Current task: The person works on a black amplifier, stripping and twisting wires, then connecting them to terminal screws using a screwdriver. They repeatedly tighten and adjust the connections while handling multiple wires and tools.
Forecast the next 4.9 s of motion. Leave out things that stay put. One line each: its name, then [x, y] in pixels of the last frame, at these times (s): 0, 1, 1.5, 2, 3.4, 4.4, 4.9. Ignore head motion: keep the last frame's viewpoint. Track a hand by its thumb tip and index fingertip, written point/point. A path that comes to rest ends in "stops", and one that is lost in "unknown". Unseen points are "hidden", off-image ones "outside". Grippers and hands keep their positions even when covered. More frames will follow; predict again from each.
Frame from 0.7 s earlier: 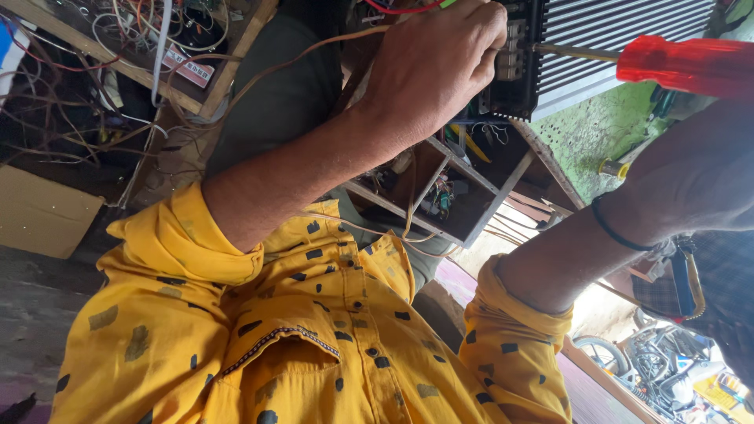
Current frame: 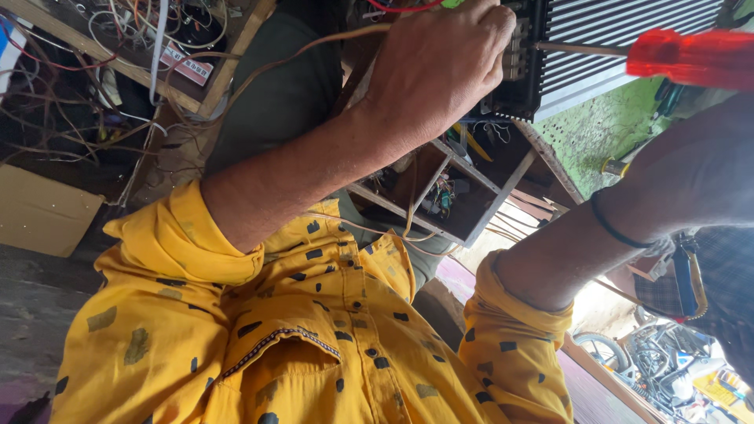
brown twin wire: [300, 52] [301, 71] [300, 70] [299, 66] [298, 61] stops
left hand: [498, 49]/[495, 26] [506, 47]/[502, 35] [506, 51]/[501, 30] [494, 58]/[496, 30] [499, 36]/[501, 33] [504, 30]/[512, 18] [504, 37]/[513, 16]
right hand: [724, 113]/[727, 95] [724, 118]/[723, 101] [720, 118]/[719, 101] [719, 116]/[717, 100] [713, 108]/[708, 93] [714, 97]/[708, 82] [713, 97]/[707, 83]

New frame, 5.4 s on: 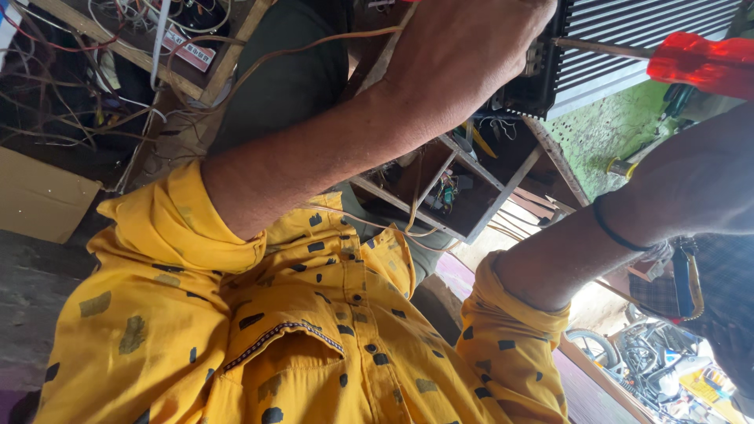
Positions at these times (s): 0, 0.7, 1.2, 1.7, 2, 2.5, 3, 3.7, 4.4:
red-handled screwdriver: [681, 59] [682, 57] [658, 58] [632, 69] [621, 62] [614, 60] [658, 162] [599, 138] [599, 138]
black ribbed amplifier: [619, 29] [619, 29] [619, 29] [619, 29] [619, 29] [619, 29] [619, 29] [601, 14] [589, 73]
brown twin wire: [306, 47] [311, 40] [305, 43] [306, 41] [307, 42] [302, 39] [378, 41] [378, 41] hidden
left hand: [524, 35]/[542, 5] [522, 26]/[523, 22] [501, 34]/[493, 29] [459, 36]/[452, 29] [448, 37]/[444, 31] [437, 48]/[436, 34] outside [424, 91]/[469, 51] outside
right hand: [722, 109]/[715, 96] [725, 124]/[716, 109] [739, 129]/[739, 113] [704, 117]/[753, 81] [676, 80]/[713, 72] [625, 82]/[694, 90] [637, 201]/[633, 226] unknown

